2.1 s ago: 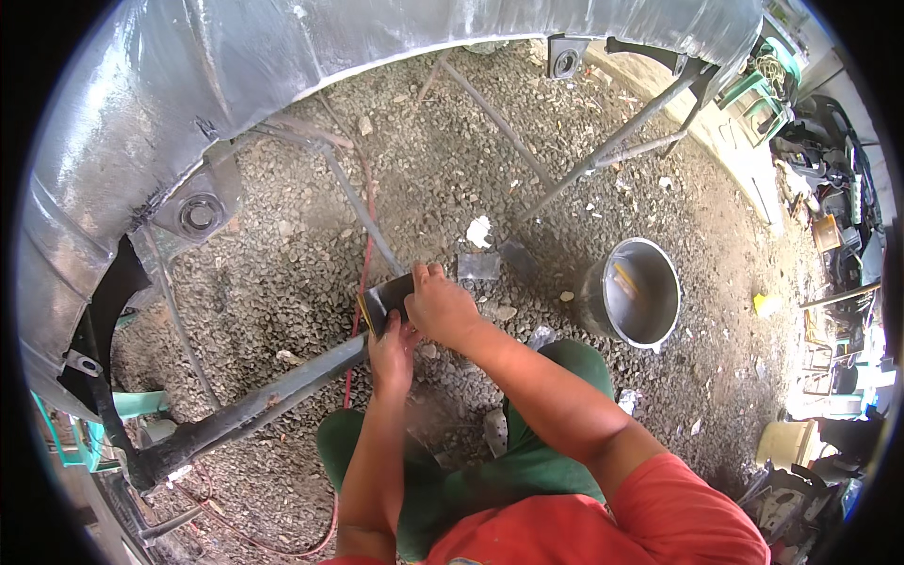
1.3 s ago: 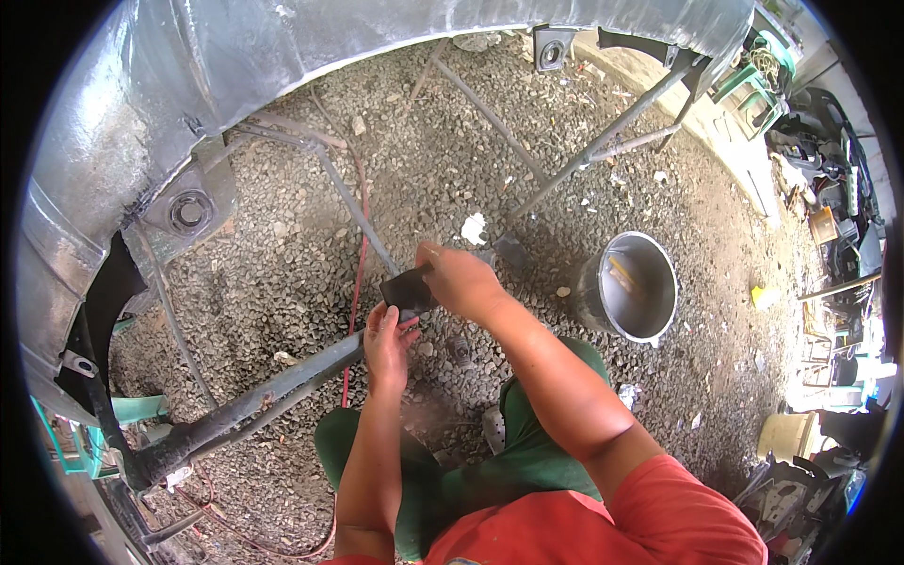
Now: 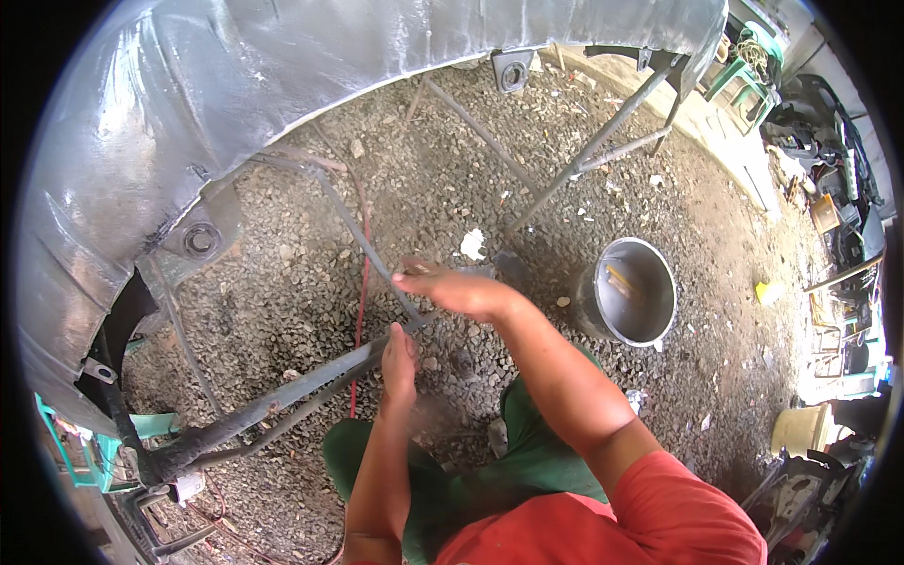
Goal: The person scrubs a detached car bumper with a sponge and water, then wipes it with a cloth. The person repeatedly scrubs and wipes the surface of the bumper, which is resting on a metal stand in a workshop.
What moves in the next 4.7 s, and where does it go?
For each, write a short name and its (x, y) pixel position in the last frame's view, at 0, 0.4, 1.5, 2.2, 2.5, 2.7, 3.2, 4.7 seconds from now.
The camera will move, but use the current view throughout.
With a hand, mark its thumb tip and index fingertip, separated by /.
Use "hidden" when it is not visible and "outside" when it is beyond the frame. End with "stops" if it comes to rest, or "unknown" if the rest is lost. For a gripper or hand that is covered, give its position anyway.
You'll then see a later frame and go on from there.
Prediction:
left hand: (396, 326)/(409, 345) (456, 345)/(450, 320) outside/(171, 530) unknown
right hand: (394, 277)/(401, 268) (631, 255)/(621, 250) (624, 399)/(617, 406) outside outside outside unknown

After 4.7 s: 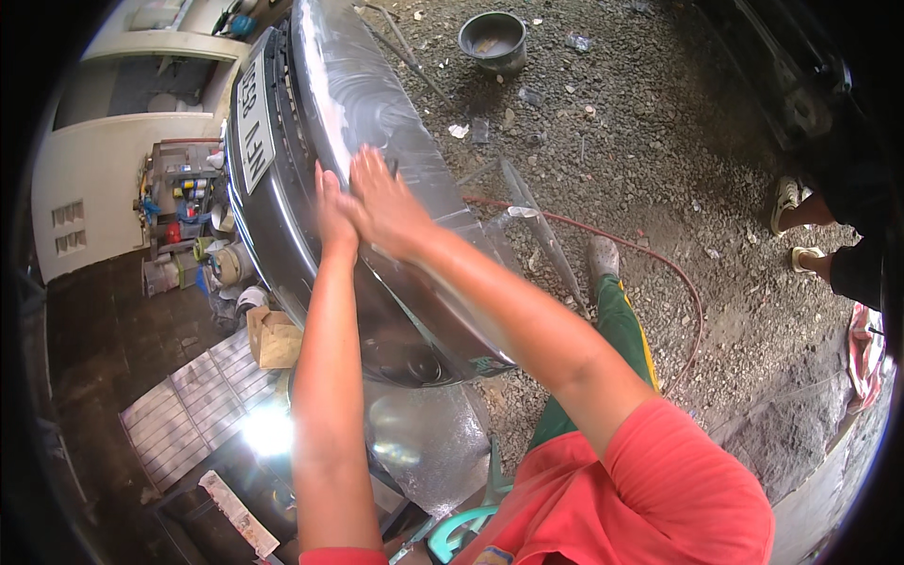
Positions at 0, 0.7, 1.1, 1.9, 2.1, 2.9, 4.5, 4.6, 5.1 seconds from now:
black sandpaper sheet: (394, 168) (439, 267) (425, 251) (449, 272) (439, 270) (448, 294) (437, 251) (436, 245) (427, 257)
left hand: (323, 174)/(319, 163) (326, 178)/(320, 169) (325, 180)/(317, 170) (327, 181)/(311, 175) stops
right hand: (340, 203)/(361, 156) (389, 312)/(406, 257) (377, 305)/(392, 248) (395, 325)/(412, 268) (389, 320)/(408, 265) (404, 337)/(420, 285) (407, 306)/(410, 256) (401, 297)/(408, 247) (415, 287)/(423, 252)

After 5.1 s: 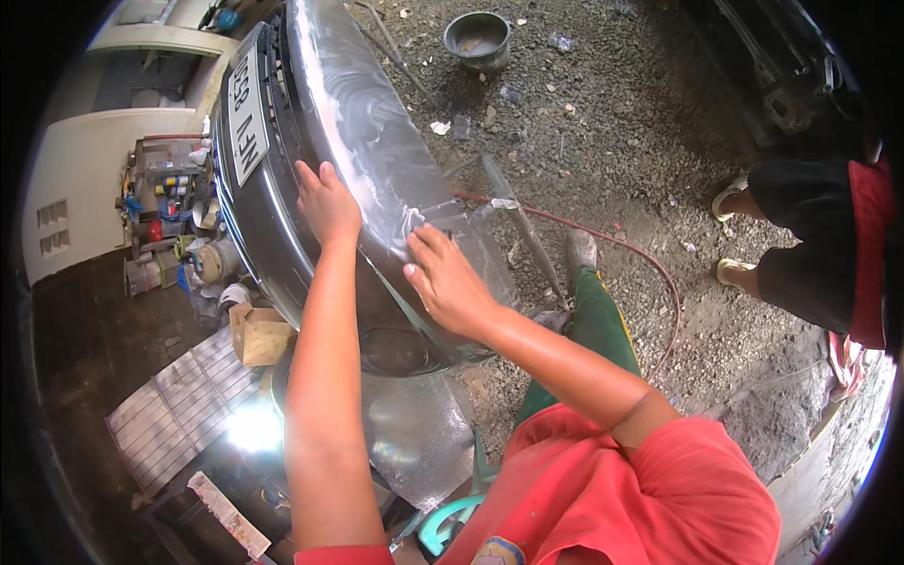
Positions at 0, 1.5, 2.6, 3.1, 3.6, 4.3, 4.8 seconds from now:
black sandpaper sheet: (420, 240) (430, 240) (409, 244) (394, 235) (427, 250) (482, 284) (680, 323)
left hand: (325, 166)/(299, 164) (325, 164)/(297, 163) (319, 165)/(296, 163) (319, 164)/(296, 163) (320, 162)/(297, 162) (323, 159)/(297, 157) (398, 232)/(352, 226)
right hand: (408, 268)/(415, 236) (413, 281)/(404, 251) (402, 285)/(388, 253) (401, 281)/(387, 249) (415, 290)/(407, 253) (472, 328)/(481, 284) (674, 336)/(683, 310)

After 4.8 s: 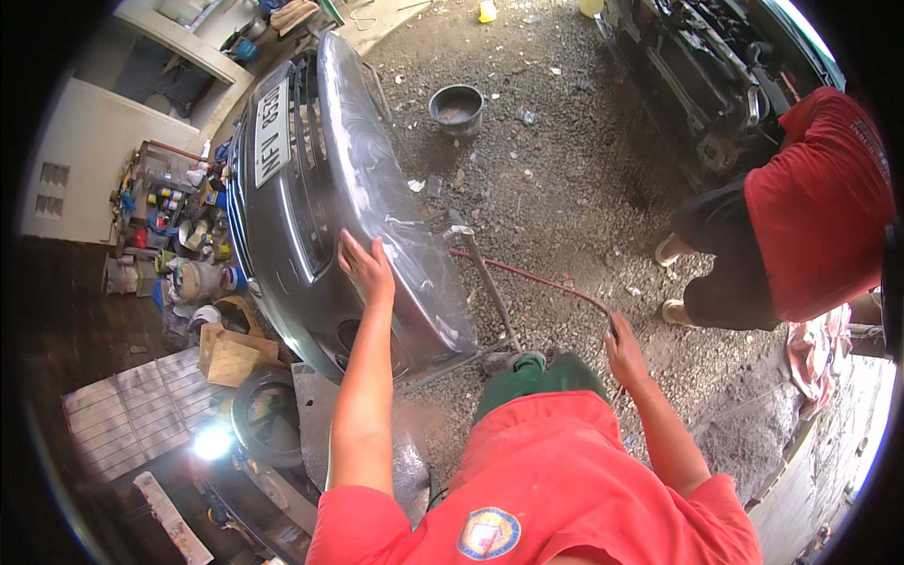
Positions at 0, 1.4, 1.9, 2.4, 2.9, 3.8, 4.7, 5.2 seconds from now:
black sandpaper sheet: (612, 326) (637, 372) (663, 320) (599, 125) (494, 78) (459, 127) hidden hidden
left hand: (377, 241)/(343, 231) (609, 370)/(607, 367) (648, 320)/(647, 310) (592, 126)/(601, 132) (490, 79)/(500, 81) (466, 127)/(462, 126) (460, 97)/(454, 102) (455, 89)/(452, 85)
right hand: (607, 336)/(614, 316) (648, 382)/(636, 376) (675, 323)/(663, 319) (617, 119)/(610, 124) (511, 60)/(513, 70) (484, 118)/(486, 123) (474, 105)/(478, 114) (467, 103)/(464, 108)

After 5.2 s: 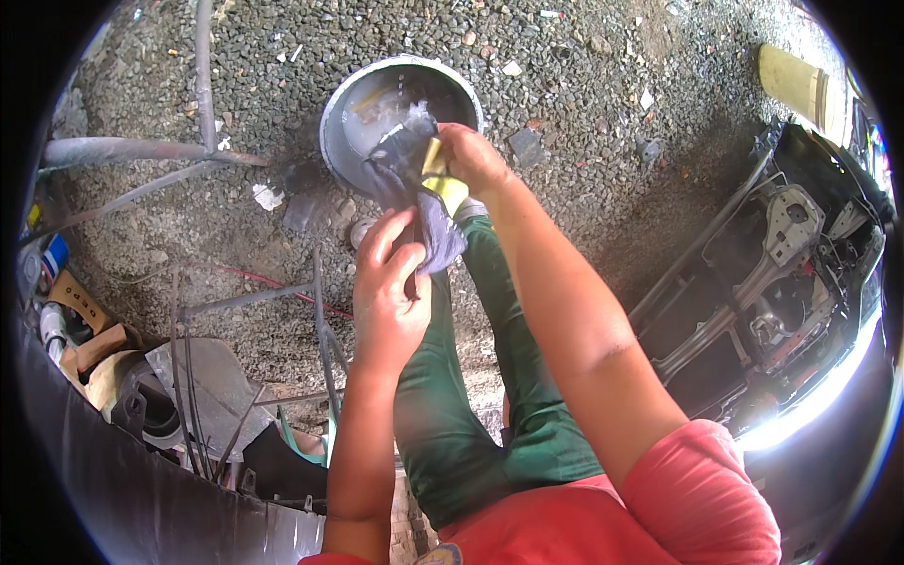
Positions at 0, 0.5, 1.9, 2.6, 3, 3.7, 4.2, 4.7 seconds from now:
black sandpaper sheet: hidden hidden hidden (409, 499) (344, 500) (338, 493) (338, 496) (325, 498)
grey and yellow cloth: (422, 191) (379, 228) (446, 108) outside (319, 562) (322, 538) (313, 532) (311, 535)
left hand: (414, 266)/(415, 253) (369, 278)/(371, 265) (380, 519)/(361, 490) (409, 508)/(401, 492) (344, 512)/(343, 488) (335, 504)/(336, 482) (332, 508)/(332, 488) (325, 509)/(327, 488)
right hand: (434, 131)/(420, 130) (416, 177)/(404, 178) (401, 89)/(367, 104) outside (324, 564)/(312, 559) (323, 541)/(316, 536) (314, 535)/(307, 530) (311, 538)/(305, 532)

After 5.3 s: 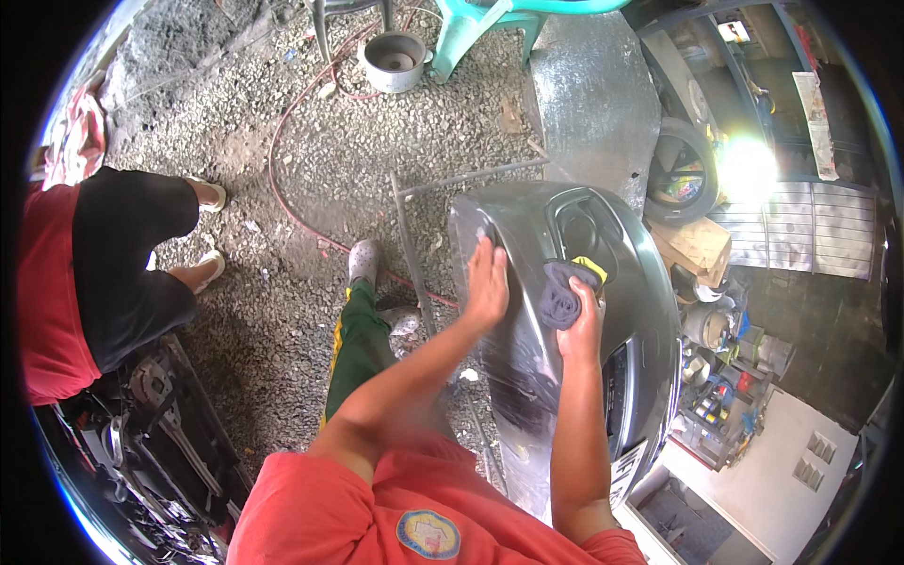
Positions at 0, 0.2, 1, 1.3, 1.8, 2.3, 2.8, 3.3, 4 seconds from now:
black sandpaper sheet: (489, 239) (478, 217) (491, 245) (495, 242) (483, 220) (490, 237) (476, 218) (483, 227) (483, 225)
left hand: (497, 251)/(480, 238) (486, 229)/(472, 219) (497, 250)/(483, 236) (507, 251)/(484, 236) (503, 225)/(486, 226) (501, 245)/(484, 232) (492, 239)/(478, 220) (492, 233)/(477, 225) (495, 234)/(480, 230)
right hand: (575, 279)/(574, 266) (576, 280)/(573, 268) (567, 282)/(572, 265) (569, 282)/(573, 266) (570, 283)/(574, 266) (566, 283)/(571, 265) stops

